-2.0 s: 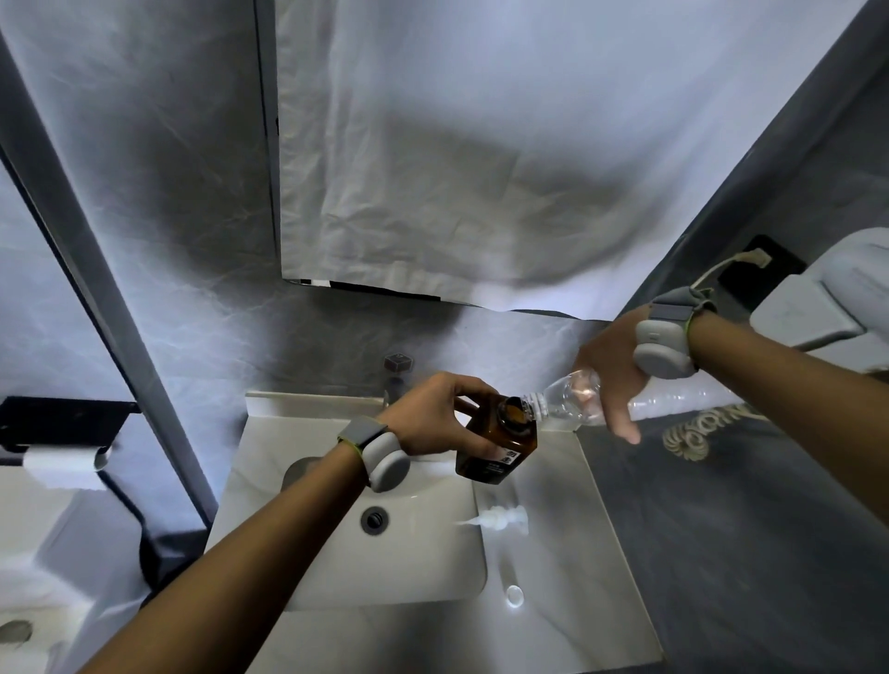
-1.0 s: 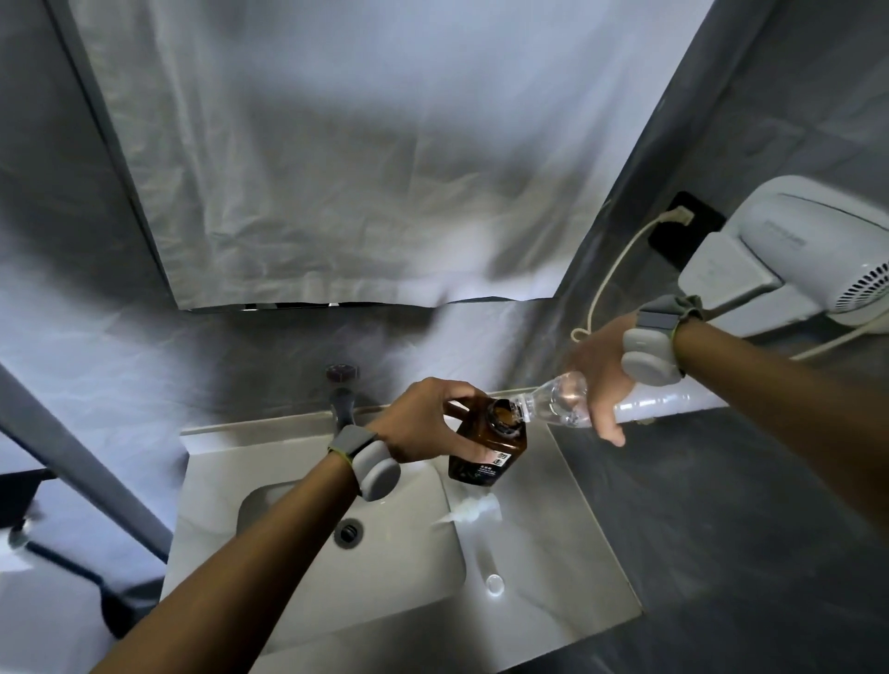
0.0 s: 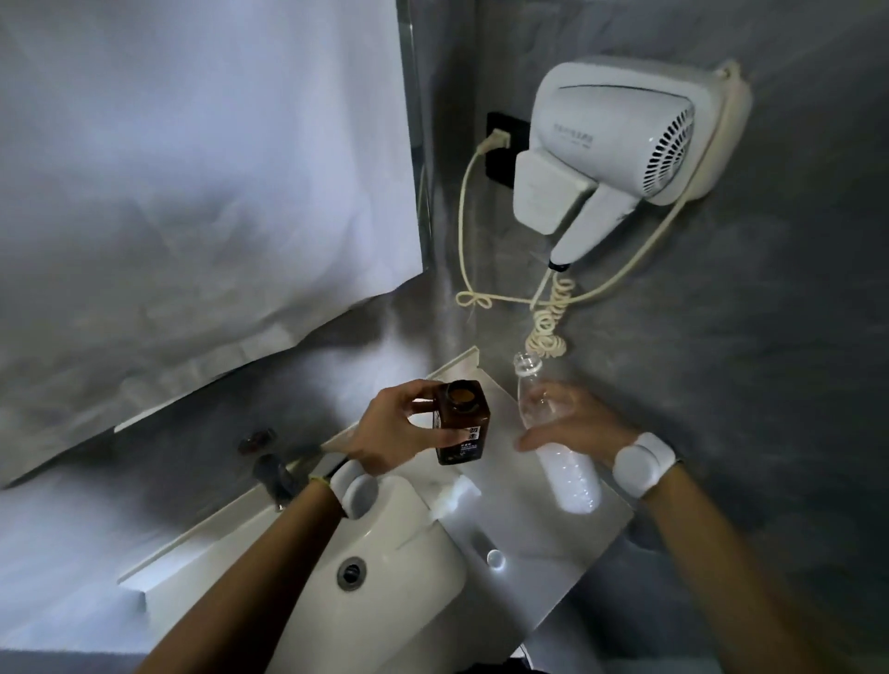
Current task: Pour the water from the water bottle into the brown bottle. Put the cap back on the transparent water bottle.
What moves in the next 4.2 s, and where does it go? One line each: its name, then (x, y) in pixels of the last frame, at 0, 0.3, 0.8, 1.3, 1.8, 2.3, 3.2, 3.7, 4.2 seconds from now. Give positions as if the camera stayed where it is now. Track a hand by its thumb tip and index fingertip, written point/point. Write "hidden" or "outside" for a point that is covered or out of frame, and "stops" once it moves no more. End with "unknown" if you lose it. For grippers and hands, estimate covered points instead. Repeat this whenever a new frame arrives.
brown square bottle: (461, 424) (498, 435) (534, 479) (540, 496) stops
transparent water bottle: (557, 442) (602, 463) (625, 493) (633, 497) (607, 487) (600, 497) (562, 463) (537, 455) (526, 466)
small white bottle cap: (496, 559) (496, 559) (496, 559) (496, 559) (496, 559) (496, 558) (496, 418) (486, 381) (484, 382)
left hand: (466, 434)/(457, 394) (499, 448)/(492, 411) (538, 494)/(530, 460) (538, 515)/(536, 482) (519, 544)/(505, 502) (501, 567)/(498, 557) (507, 432)/(498, 413) (489, 392)/(487, 375) (476, 382)/(491, 366)
right hand: (521, 448)/(524, 408) (564, 456)/(576, 424) (589, 483)/(610, 463) (599, 491)/(616, 470) (576, 485)/(591, 463) (568, 495)/(581, 471) (530, 468)/(522, 432) (500, 465)/(498, 429) (488, 472)/(481, 437)

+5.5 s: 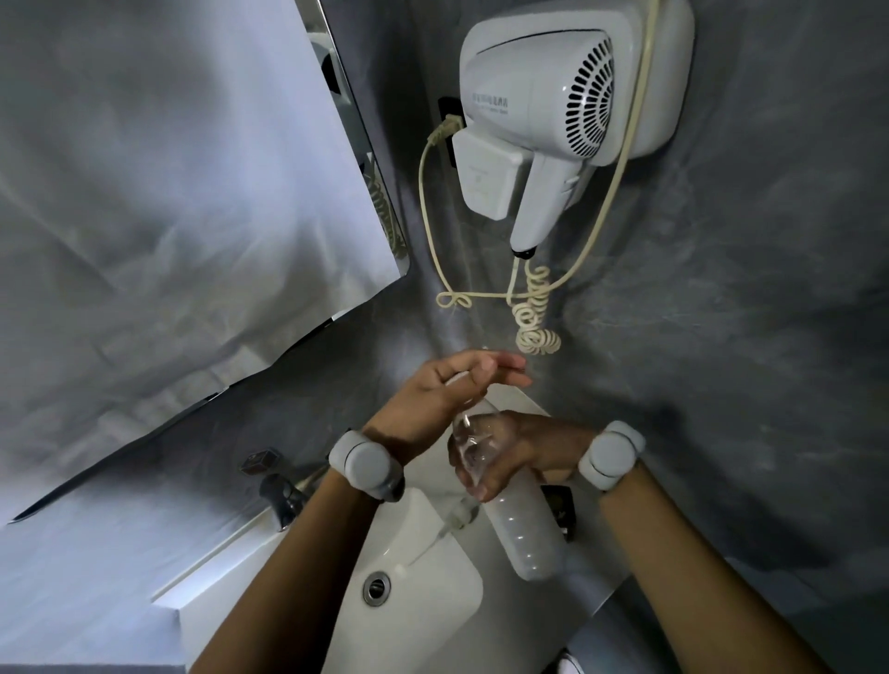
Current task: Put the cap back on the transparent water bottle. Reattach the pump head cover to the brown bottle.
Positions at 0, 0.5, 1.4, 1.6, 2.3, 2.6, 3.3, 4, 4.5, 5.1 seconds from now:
brown square bottle: (558, 510) (558, 510) (558, 510) (558, 510) (558, 510) (558, 510) (554, 511) (535, 511) (478, 487) (412, 443)
transparent water bottle: (506, 493) (500, 486) (441, 419) (442, 409) (442, 416) (444, 424) stops
small white bottle cap: hidden hidden (416, 365) (423, 361) (426, 385) (426, 383) (426, 383) (426, 383) hidden hidden
white pump head: (460, 513) (460, 513) (460, 513) (460, 513) (460, 513) (460, 513) (471, 508) (462, 457) (438, 348) (395, 341)
left hand: (489, 356)/(517, 362) (464, 352)/(482, 363) (428, 378)/(422, 367) (438, 374)/(429, 365) (441, 398)/(429, 379) (446, 431)/(415, 415) (474, 512)/(465, 500) (466, 456)/(460, 452) (426, 355)/(421, 354) (377, 353)/(378, 333)
right hand: (475, 494)/(455, 465) (460, 484)/(445, 457) (465, 419)/(485, 397) (496, 426)/(514, 411) (543, 464)/(559, 449) (559, 496)/(576, 470) (559, 546)/(559, 493) (531, 538)/(534, 493) (467, 509)/(473, 462) (393, 457)/(407, 415)

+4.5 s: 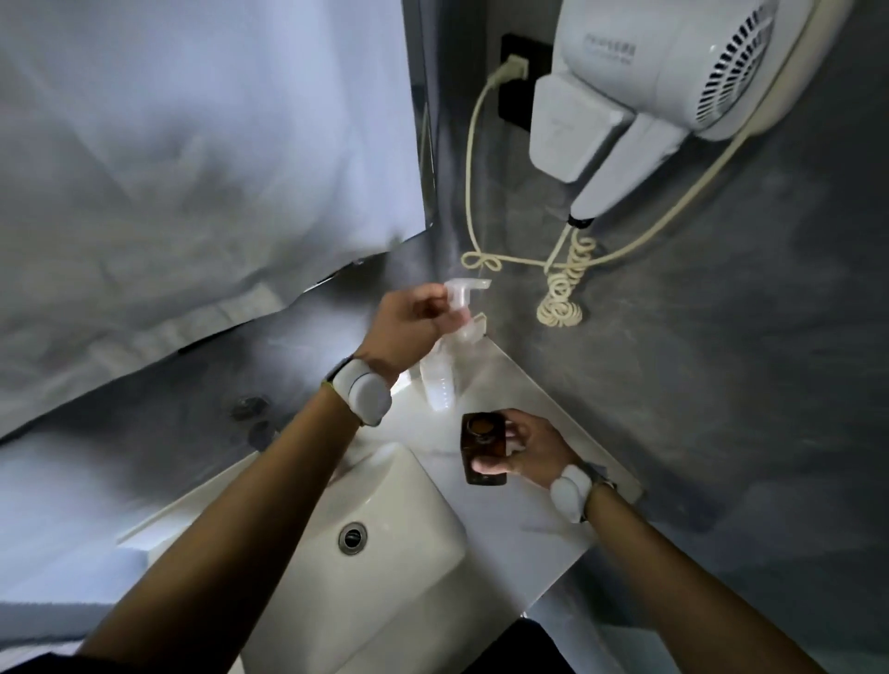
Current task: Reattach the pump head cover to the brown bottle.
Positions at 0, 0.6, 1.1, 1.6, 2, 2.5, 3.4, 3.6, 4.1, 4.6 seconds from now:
brown square bottle: (485, 449) (437, 402) (404, 369) (368, 379) (356, 376) (366, 385) (370, 376) (375, 391) (370, 380) (373, 371)
white pump head: (461, 308) (424, 303) (369, 294) (318, 290) (306, 280) (309, 285) (313, 285) (317, 295) (318, 295) (320, 304)
left hand: (459, 315)/(452, 313) (426, 307)/(425, 286) (381, 301)/(388, 273) (347, 284)/(361, 268) (334, 279)/(327, 274) (318, 285)/(348, 268) (325, 287)/(324, 266) (314, 296)/(331, 258) (337, 290)/(340, 263) (334, 297)/(325, 276)
right hand: (476, 469)/(481, 425) (422, 414)/(432, 373) (387, 373)/(393, 335) (342, 386)/(357, 329) (331, 387)/(341, 320) (343, 389)/(344, 333) (344, 385)/(346, 324) (351, 391)/(346, 335) (356, 385)/(345, 329) (345, 387)/(350, 327)

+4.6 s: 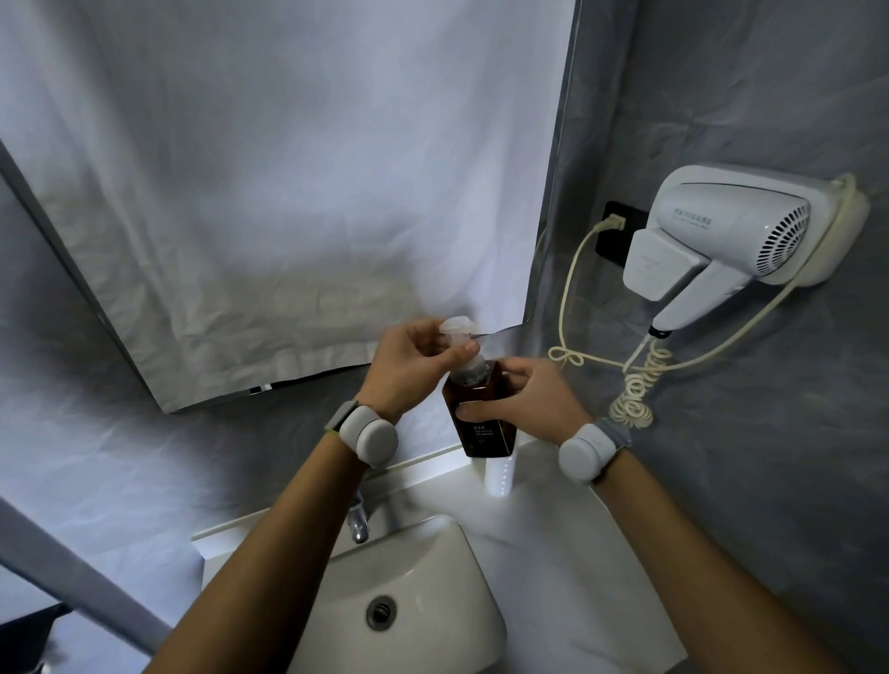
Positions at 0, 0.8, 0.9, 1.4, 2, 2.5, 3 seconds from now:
brown square bottle: (481, 411) (469, 424) (470, 422) (460, 440) (457, 464) (466, 458) (463, 451)
white pump head: (464, 346) (462, 369) (460, 373) (460, 408) (457, 441) (464, 437) (462, 431)
left hand: (471, 345)/(469, 329) (466, 372)/(463, 360) (467, 376)/(462, 365) (461, 416)/(461, 405) (459, 446)/(456, 435) (465, 446)/(469, 434) (462, 440)/(463, 428)
right hand: (462, 415)/(469, 375) (463, 431)/(464, 397) (465, 434)/(466, 400) (502, 434)/(511, 412) (494, 455)/(506, 424) (488, 453)/(497, 429) (483, 447)/(489, 429)

